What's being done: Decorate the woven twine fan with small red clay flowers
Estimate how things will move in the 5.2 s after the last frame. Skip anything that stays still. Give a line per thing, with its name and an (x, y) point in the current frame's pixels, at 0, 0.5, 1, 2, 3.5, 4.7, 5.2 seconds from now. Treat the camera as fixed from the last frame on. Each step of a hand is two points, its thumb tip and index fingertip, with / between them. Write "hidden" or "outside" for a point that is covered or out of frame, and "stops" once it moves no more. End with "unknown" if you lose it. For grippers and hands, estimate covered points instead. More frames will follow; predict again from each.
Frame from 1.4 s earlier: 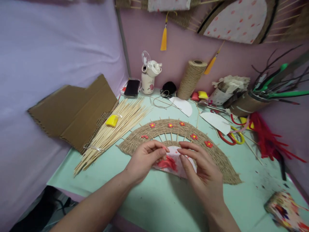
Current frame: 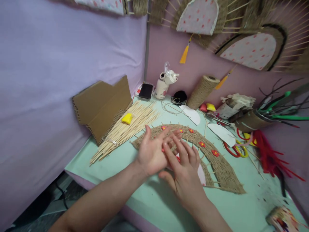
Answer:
red clay in plastic wrapper: (177, 160) (177, 160) (177, 160) (177, 160) (177, 160) (177, 160) (181, 165)
small red clay piece: (163, 150) hidden hidden hidden (157, 137) hidden hidden
left hand: (148, 124)/(172, 126) (148, 124)/(171, 126) (149, 124)/(170, 128) (170, 132)/(174, 137) (158, 140)/(160, 129) (159, 140)/(162, 134) (185, 173)/(187, 158)
right hand: (154, 174)/(161, 145) (151, 181)/(154, 149) (149, 182)/(154, 148) (177, 153)/(173, 148) (212, 168)/(206, 160) (210, 165)/(205, 157) (211, 163)/(209, 155)

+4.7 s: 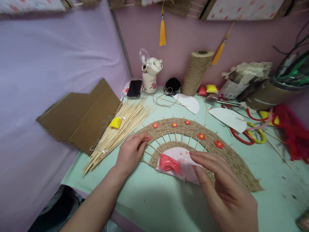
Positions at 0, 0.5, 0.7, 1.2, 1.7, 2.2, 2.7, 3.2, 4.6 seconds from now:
red clay in plastic wrapper: (169, 164) (173, 166) (169, 158) (170, 156) (172, 157) (174, 160) (171, 163) (171, 167) (171, 167)
small red clay piece: hidden hidden hidden hidden hidden hidden (189, 162) (169, 159) (175, 166)
left hand: (147, 141)/(150, 134) (177, 175)/(180, 158) (171, 159)/(177, 156) (171, 154)/(178, 151) (174, 156)/(179, 153) (176, 159)/(181, 158) (188, 180)/(185, 157) (171, 155)/(172, 152) (176, 164)/(171, 155)
right hand: (198, 169)/(191, 160) (200, 166)/(196, 156) (202, 165)/(198, 155) (189, 164)/(182, 159) (184, 163)/(179, 160) (183, 166)/(181, 165) (187, 162)/(185, 163) (183, 171)/(179, 157) (183, 166)/(181, 172)

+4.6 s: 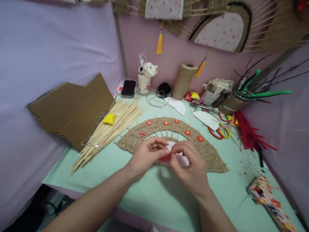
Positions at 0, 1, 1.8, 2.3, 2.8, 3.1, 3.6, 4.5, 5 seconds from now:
red clay in plastic wrapper: (165, 158) (169, 158) (167, 155) (170, 160) (172, 161) (163, 160) stops
small red clay piece: (170, 153) hidden hidden hidden hidden (185, 153) (172, 150) (149, 145) hidden
left hand: (172, 150)/(166, 145) (166, 151)/(173, 151) (175, 158)/(174, 150) (177, 164)/(177, 154) (178, 171)/(178, 156) unknown
right hand: (177, 152)/(175, 157) (181, 158)/(179, 161) (182, 156)/(180, 158) (178, 159)/(177, 162) (181, 159)/(182, 157) (187, 153)/(186, 155) (166, 149)/(162, 147) (144, 167)/(147, 141) (141, 173)/(143, 143)

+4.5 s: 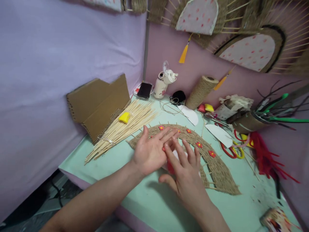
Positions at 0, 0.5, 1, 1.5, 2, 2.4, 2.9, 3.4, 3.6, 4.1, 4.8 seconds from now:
small red clay piece: (164, 150) hidden hidden hidden (161, 150) (159, 154) (166, 156) (175, 155) (169, 147) (152, 136) (152, 136)
left hand: (149, 125)/(172, 128) (147, 125)/(172, 128) (149, 126)/(175, 130) (148, 125)/(175, 130) (151, 126)/(171, 129) (154, 127)/(174, 130) (163, 131)/(176, 136) (178, 152)/(178, 154) (170, 145)/(167, 143) (150, 138)/(153, 129) (150, 137)/(153, 128)
right hand: (156, 171)/(162, 145) (153, 176)/(158, 147) (153, 175)/(157, 146) (153, 175)/(159, 145) (159, 171)/(162, 144) (168, 156)/(163, 151) (169, 157)/(164, 155) (178, 157)/(174, 150) (183, 159)/(183, 147) (195, 162)/(192, 155) (192, 163)/(188, 155)

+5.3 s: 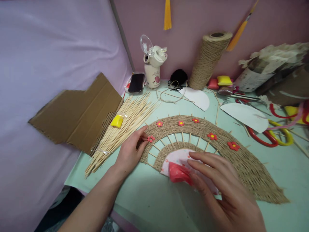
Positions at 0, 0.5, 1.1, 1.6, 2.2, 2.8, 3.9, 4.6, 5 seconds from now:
left hand: (147, 141)/(148, 127) (145, 141)/(144, 127) (143, 141)/(143, 128) (144, 140)/(145, 127) (145, 146)/(154, 135) (144, 144)/(150, 133) (147, 145)/(153, 133) (124, 122)/(115, 111) (125, 123)/(115, 109)
right hand: (195, 173)/(187, 163) (197, 176)/(188, 164) (196, 175)/(187, 165) (194, 176)/(185, 165) (195, 177)/(187, 166) (195, 177)/(187, 166) (192, 177)/(185, 168) (192, 182)/(186, 173) (196, 180)/(190, 168)

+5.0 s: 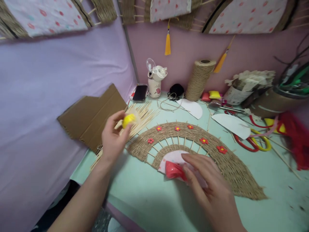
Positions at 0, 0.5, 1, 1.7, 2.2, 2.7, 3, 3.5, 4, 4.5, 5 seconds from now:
yellow clay in plastic wrapper: (129, 120) (179, 155) (177, 158) (176, 156) (181, 160) (157, 137) (129, 127) (126, 125) stops
small yellow clay piece: hidden hidden hidden hidden hidden (200, 167) (195, 162) (182, 161) (172, 160) (167, 159) (163, 159)
left hand: (132, 123)/(125, 112) (176, 159)/(174, 144) (171, 160)/(179, 153) (170, 159)/(177, 153) (174, 162)/(182, 161) (153, 141)/(158, 135) (131, 129)/(131, 123) (186, 176)/(184, 177) (177, 163)/(178, 159) (170, 157)/(170, 156) (167, 152)/(166, 145)
right hand: (187, 170)/(182, 160) (200, 167)/(192, 162) (186, 166)/(190, 162) (188, 164)/(185, 159) (188, 164)/(188, 163) (195, 165)/(197, 172) (195, 163)/(194, 165) (183, 174)/(179, 173) (193, 170)/(188, 161) (192, 167)/(185, 160) (191, 163)/(184, 159)

